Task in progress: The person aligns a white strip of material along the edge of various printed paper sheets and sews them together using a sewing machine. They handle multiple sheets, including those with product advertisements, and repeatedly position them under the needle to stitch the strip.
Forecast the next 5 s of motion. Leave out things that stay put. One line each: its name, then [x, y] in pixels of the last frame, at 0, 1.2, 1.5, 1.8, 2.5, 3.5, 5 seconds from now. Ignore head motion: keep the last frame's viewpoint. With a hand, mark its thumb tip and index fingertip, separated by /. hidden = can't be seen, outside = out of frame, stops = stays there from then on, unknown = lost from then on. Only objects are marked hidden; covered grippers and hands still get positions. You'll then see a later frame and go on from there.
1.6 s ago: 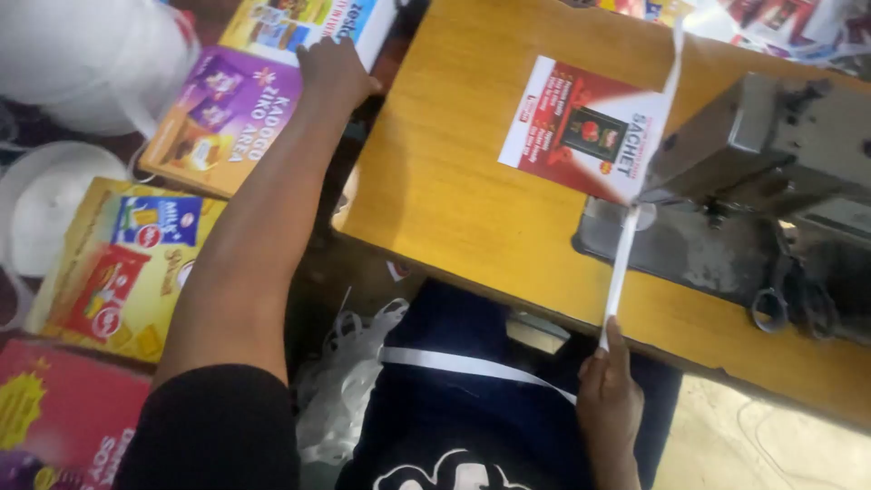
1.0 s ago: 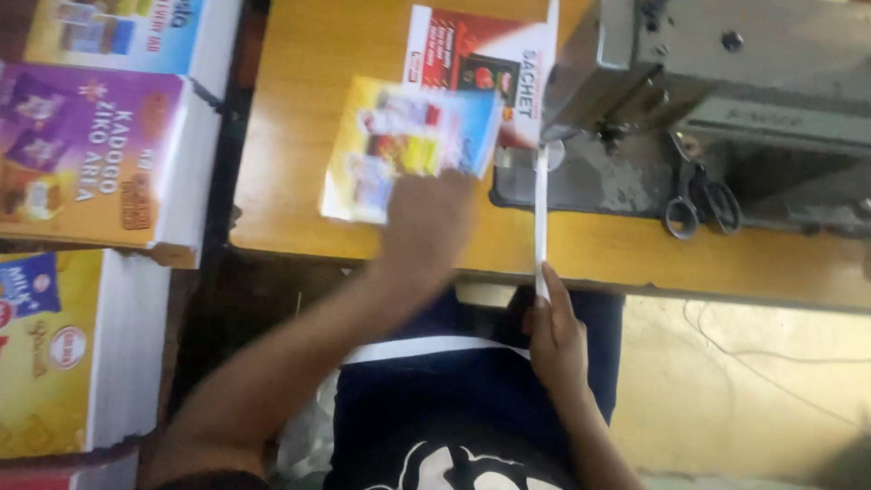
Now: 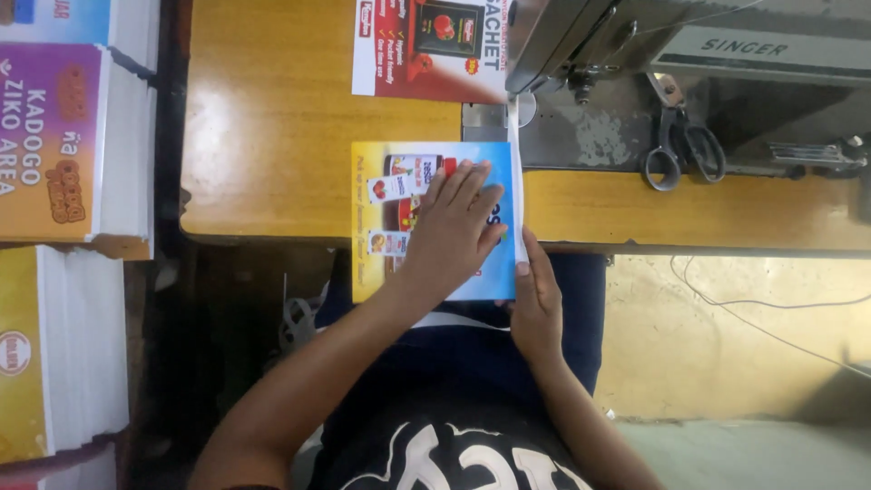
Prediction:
white fabric strip: [519, 204] [518, 200] [517, 201] [516, 198] [517, 186] [515, 192] [512, 132]
yellow and blue Zesta sheet: [433, 220] [435, 188] [436, 187] [437, 187] [441, 174] [432, 147] [432, 49]
left hand: [507, 224]/[502, 189] [508, 196]/[529, 160] [511, 195]/[523, 167] [510, 198]/[522, 174] [534, 208]/[516, 167] [524, 212]/[517, 170] [491, 126]/[502, 126]
right hand: [525, 263]/[524, 228] [517, 270]/[518, 230] [517, 270]/[514, 231] [517, 271]/[514, 232] [518, 263]/[515, 226] [523, 283]/[518, 239] [519, 166]/[512, 140]

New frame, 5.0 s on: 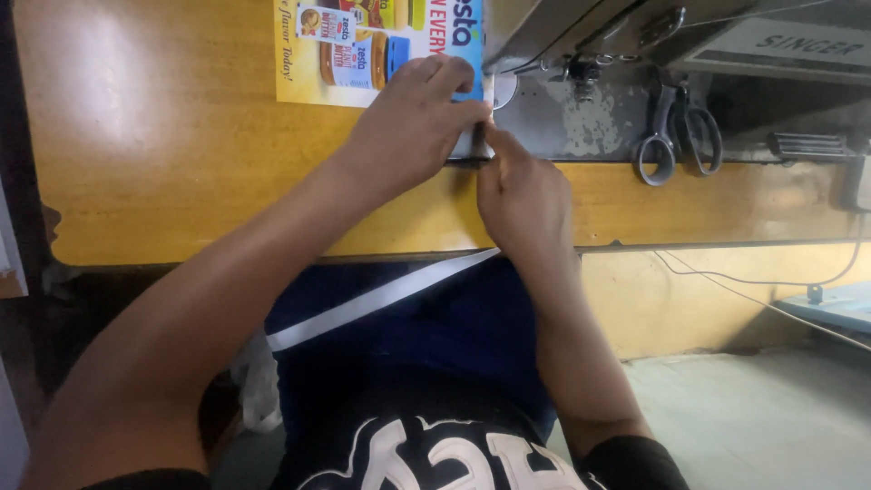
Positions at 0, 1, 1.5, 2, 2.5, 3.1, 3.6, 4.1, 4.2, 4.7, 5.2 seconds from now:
white fabric strip: [489, 122] [490, 196] [490, 198] [492, 181] [486, 184] [480, 186] [484, 203] [494, 201] stops
yellow and blue Zesta sheet: [381, 34] [375, 96] [369, 43] stops
purple and orange Kadogo sheet: outside outside outside outside outside outside [330, 148] [394, 172] [393, 168] stops
left hand: [463, 116]/[476, 116] [503, 171]/[485, 142] [502, 217]/[495, 175] [500, 199]/[494, 146] [309, 174]/[281, 115] outside [395, 264]/[398, 242] [521, 274]/[484, 249] [489, 246]/[476, 226] [493, 214]/[480, 186] [482, 200]/[487, 151]
right hand: [496, 165]/[486, 129] [494, 284]/[492, 233] [496, 294]/[496, 250] [496, 276]/[495, 229] [495, 284]/[497, 240] [489, 293]/[492, 244] [494, 294]/[497, 248] [517, 290]/[500, 245] [507, 289]/[502, 244] [497, 291]/[499, 247] [495, 292]/[495, 247]

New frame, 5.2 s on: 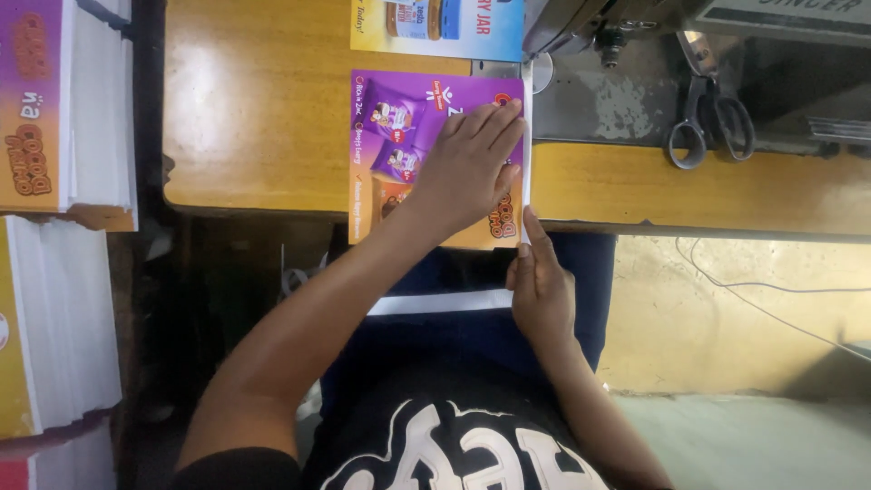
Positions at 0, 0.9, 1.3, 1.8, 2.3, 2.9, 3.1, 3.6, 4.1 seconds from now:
white fabric strip: [527, 163] [526, 154] [527, 145] [525, 148] [526, 117] [527, 93] [533, 106] [523, 163] [523, 177]
purple and orange Kadogo sheet: [437, 159] [437, 140] [439, 106] [438, 89] [438, 38] [436, 13] [438, 13] [436, 41] [423, 4]
left hand: [517, 168]/[523, 123] [528, 174]/[526, 124] [529, 154]/[524, 119] [521, 182]/[518, 166] [498, 128]/[521, 123] [510, 86]/[507, 83] [508, 91]/[525, 82] [533, 122]/[524, 115] [530, 153]/[523, 124]
right hand: [526, 249]/[527, 210] [520, 249]/[527, 207] [526, 240]/[528, 198] [522, 232]/[518, 184] [533, 165]/[527, 134] [536, 116]/[524, 82] [543, 124]/[525, 92] [527, 246]/[529, 199] [524, 257]/[527, 209]

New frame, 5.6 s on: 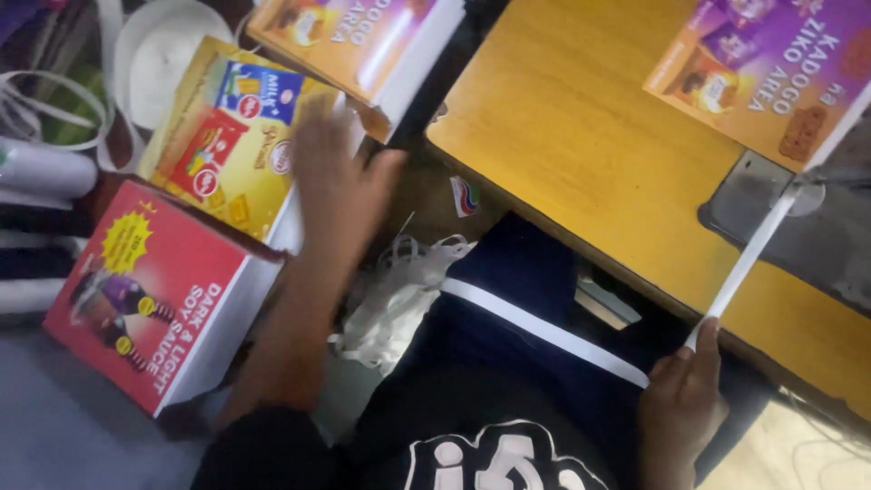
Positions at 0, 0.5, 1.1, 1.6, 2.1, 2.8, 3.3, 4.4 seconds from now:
white fabric strip: [749, 256] [746, 259] [754, 270] [759, 275] [746, 283] [752, 281] [753, 281] [759, 259]
yellow biscuit advert sheet: [238, 136] [230, 128] [598, 154] [658, 232] [660, 228] [677, 226] [682, 219] [698, 188]
left hand: [397, 155]/[342, 95] [259, 153]/[264, 132] [626, 176]/[630, 151] [720, 298]/[726, 269] [639, 321]/[702, 281] [681, 348]/[709, 285] [730, 276]/[738, 259] [757, 269]/[779, 231]
right hand: [691, 352]/[712, 321] [685, 353]/[709, 320] [687, 359]/[717, 320] [701, 359]/[723, 326] [698, 361]/[725, 329] [700, 362]/[725, 329] [697, 359]/[727, 327] [708, 349]/[733, 311]

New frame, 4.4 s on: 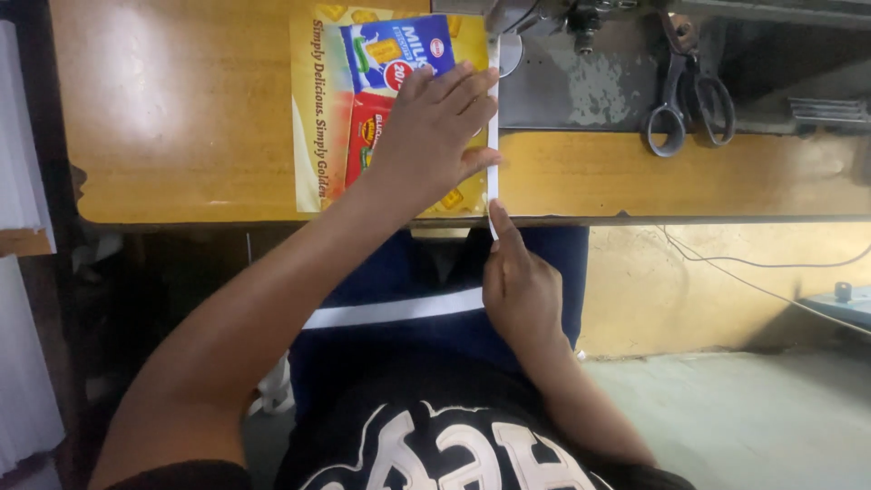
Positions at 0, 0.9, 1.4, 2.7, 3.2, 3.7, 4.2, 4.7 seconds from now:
white fabric strip: [493, 143] [491, 86] [496, 100] [492, 167] [493, 164] [493, 152] stops
yellow biscuit advert sheet: [392, 112] [385, 10] stops
left hand: [499, 151]/[493, 105] [461, 97]/[487, 82] [465, 86]/[488, 72] [516, 200]/[498, 151] [517, 201]/[499, 153] [518, 203]/[502, 161] [513, 202]/[501, 160] [509, 197]/[503, 159]
right hand: [503, 251]/[498, 208] [500, 138]/[491, 100] [504, 119]/[495, 81] [494, 273]/[492, 222] stops

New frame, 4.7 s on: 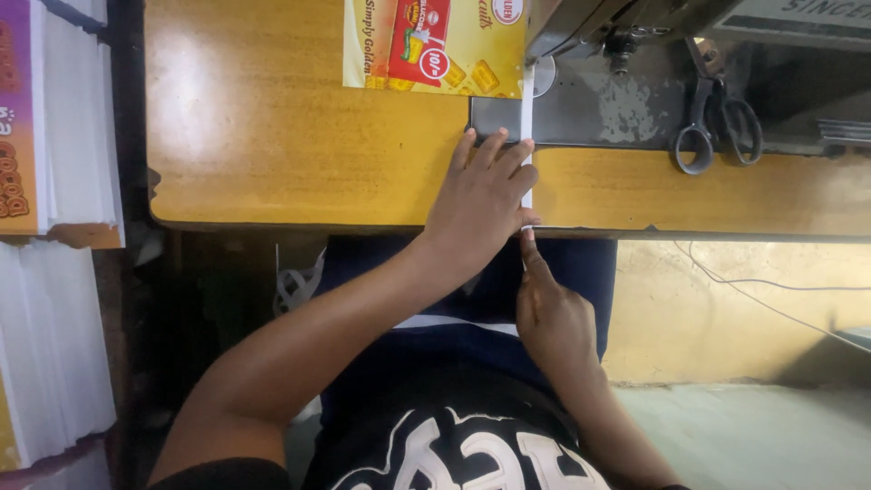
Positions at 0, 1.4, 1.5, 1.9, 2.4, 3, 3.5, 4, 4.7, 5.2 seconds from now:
white fabric strip: [527, 163] [527, 161] [530, 159] [533, 163] [515, 223] [525, 162] [533, 225] [533, 182] [539, 182] [537, 174]
red soy sauce sheet: hidden hidden hidden outside outside outside [422, 167] [435, 201] [440, 177] [439, 173]
left hand: [540, 209]/[536, 173] [545, 188]/[529, 145] [543, 189]/[532, 141] [334, 287]/[305, 245] outside outside [557, 143]/[531, 100] [484, 295]/[493, 235] [489, 273]/[500, 218] [507, 219]/[510, 177]
right hand: [527, 280]/[523, 231] [532, 254]/[530, 206] [530, 253]/[530, 207] [536, 256]/[542, 219] [521, 265]/[521, 221] [525, 255]/[535, 218] [528, 259]/[532, 213] [542, 258]/[538, 215] stops

